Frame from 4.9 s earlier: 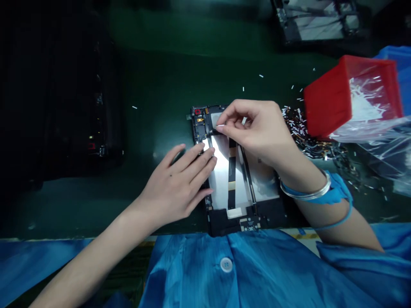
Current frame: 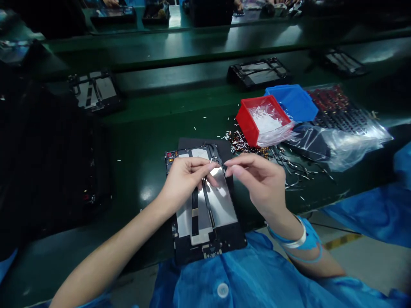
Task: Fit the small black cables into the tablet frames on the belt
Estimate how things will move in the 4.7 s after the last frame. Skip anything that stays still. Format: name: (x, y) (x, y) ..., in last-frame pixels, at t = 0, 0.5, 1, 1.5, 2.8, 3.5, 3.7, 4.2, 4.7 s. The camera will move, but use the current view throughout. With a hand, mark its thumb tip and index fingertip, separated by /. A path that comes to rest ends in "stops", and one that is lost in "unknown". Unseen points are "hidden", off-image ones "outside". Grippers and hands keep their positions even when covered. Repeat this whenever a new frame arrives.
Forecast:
small black cable: (222, 166) (216, 166) (213, 170) (210, 169) (181, 219) (184, 210) (184, 210) (186, 207) (184, 203)
left hand: (218, 164)/(223, 172) (216, 175)/(230, 178) (216, 174)/(214, 150) (213, 171)/(204, 140) (165, 244)/(166, 228) (179, 243)/(180, 222) (179, 243)/(179, 222) (178, 239)/(179, 221) (189, 245)/(186, 214)
right hand: (229, 164)/(225, 167) (221, 167)/(214, 169) (216, 172)/(211, 176) (256, 135)/(253, 120) (172, 212)/(179, 206) (178, 199)/(178, 200) (179, 198)/(179, 200) (182, 193)/(186, 194) (180, 187)/(181, 183)

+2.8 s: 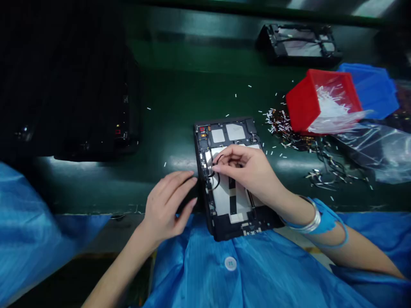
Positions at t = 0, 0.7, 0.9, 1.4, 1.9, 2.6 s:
small black cable: (217, 178) (215, 173) (215, 173) (217, 170) (215, 166) (214, 159)
left hand: (192, 197)/(199, 182) (203, 202)/(207, 183) (202, 202)/(207, 183) (201, 198)/(206, 182) (215, 205)/(215, 178) (215, 206)/(217, 181)
right hand: (209, 169)/(216, 165) (211, 160)/(211, 161) (213, 159)/(213, 161) (216, 156)/(219, 158) (214, 149)/(215, 146) (216, 150)/(216, 154)

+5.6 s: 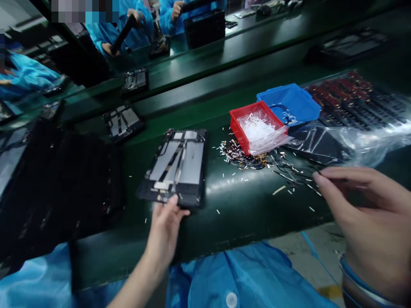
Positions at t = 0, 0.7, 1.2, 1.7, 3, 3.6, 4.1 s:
open black tablet frame: (175, 167) (207, 203) stops
small black cable: (310, 174) (195, 194) (201, 190) (198, 192) (189, 181) (174, 204) (175, 213)
left hand: (182, 194)/(176, 197) (198, 207)/(203, 210) (197, 196)/(207, 187) (196, 195)/(205, 191) (189, 195)/(192, 189) (172, 219)/(179, 200) (163, 241)/(166, 227)
right hand: (318, 185)/(308, 179) (200, 198)/(202, 201) unknown

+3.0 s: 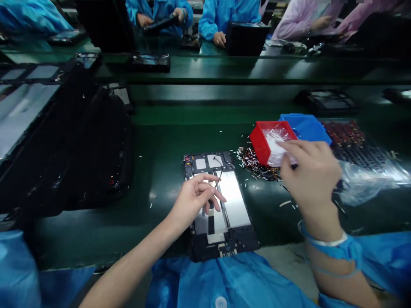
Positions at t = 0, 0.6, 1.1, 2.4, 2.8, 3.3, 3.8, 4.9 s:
small black cable: (220, 174) (204, 193) (195, 203) (196, 192) (196, 189) (196, 185) (195, 182) (196, 174)
left hand: (222, 187)/(218, 183) (207, 206)/(207, 190) (173, 229)/(180, 215) (173, 216)/(188, 202) (189, 219)/(194, 200) (192, 223)/(196, 201) (190, 220)/(197, 202) (200, 210)/(201, 189)
right hand: (281, 152)/(272, 145) (211, 198)/(205, 203) (191, 197)/(194, 190) (195, 181)/(196, 184) (196, 178)/(197, 181) (194, 176)/(198, 178) (197, 176)/(197, 178) (203, 172)/(200, 172)

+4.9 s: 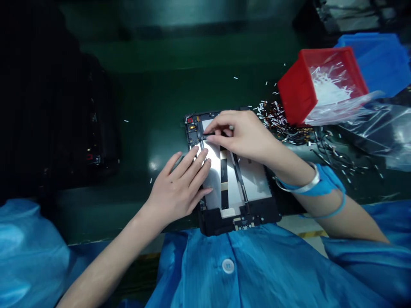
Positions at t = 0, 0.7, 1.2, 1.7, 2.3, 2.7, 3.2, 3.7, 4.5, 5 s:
open black tablet frame: (230, 171) (213, 171) (159, 95) (104, 17) stops
small black cable: hidden hidden (364, 164) (353, 159) (370, 165) (304, 148) (291, 142) (280, 140) (281, 131) (304, 114)
left hand: (212, 186)/(211, 160) (193, 213)/(184, 180) unknown
right hand: (213, 138)/(209, 138) (253, 173)/(251, 156) (380, 168)/(365, 168) (371, 164)/(356, 168) (378, 167)/(378, 171) (309, 152)/(309, 155) (305, 151)/(301, 150) (312, 140)/(309, 144) (341, 110)/(329, 109) (316, 113)/(305, 112)

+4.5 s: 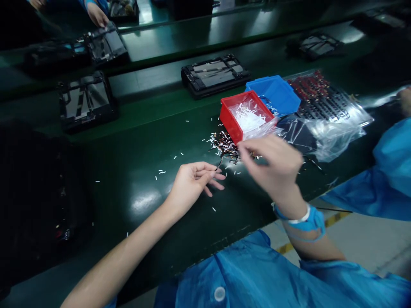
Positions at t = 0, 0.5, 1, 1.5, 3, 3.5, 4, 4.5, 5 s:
open black tablet frame: (215, 74) (215, 74) (212, 68) (180, 90) (192, 191) stops
small black cable: (219, 164) (224, 152) (240, 144) (247, 140) (164, 195) (166, 192) (165, 187) (165, 186) (163, 184)
left hand: (218, 171)/(220, 172) (213, 148)/(214, 152) (190, 71)/(185, 75) (156, 106)/(159, 102) (146, 226)/(158, 208) (150, 221)/(164, 203) (144, 226)/(167, 205) (144, 224)/(167, 205) (153, 220)/(171, 202)
right hand: (245, 145)/(238, 146) (232, 149)/(224, 152) (250, 143)/(239, 140) (257, 137)/(250, 141) (163, 187)/(166, 188) (164, 184)/(166, 185) (168, 182)/(166, 186) (167, 181)/(166, 186) (163, 177)/(165, 181)

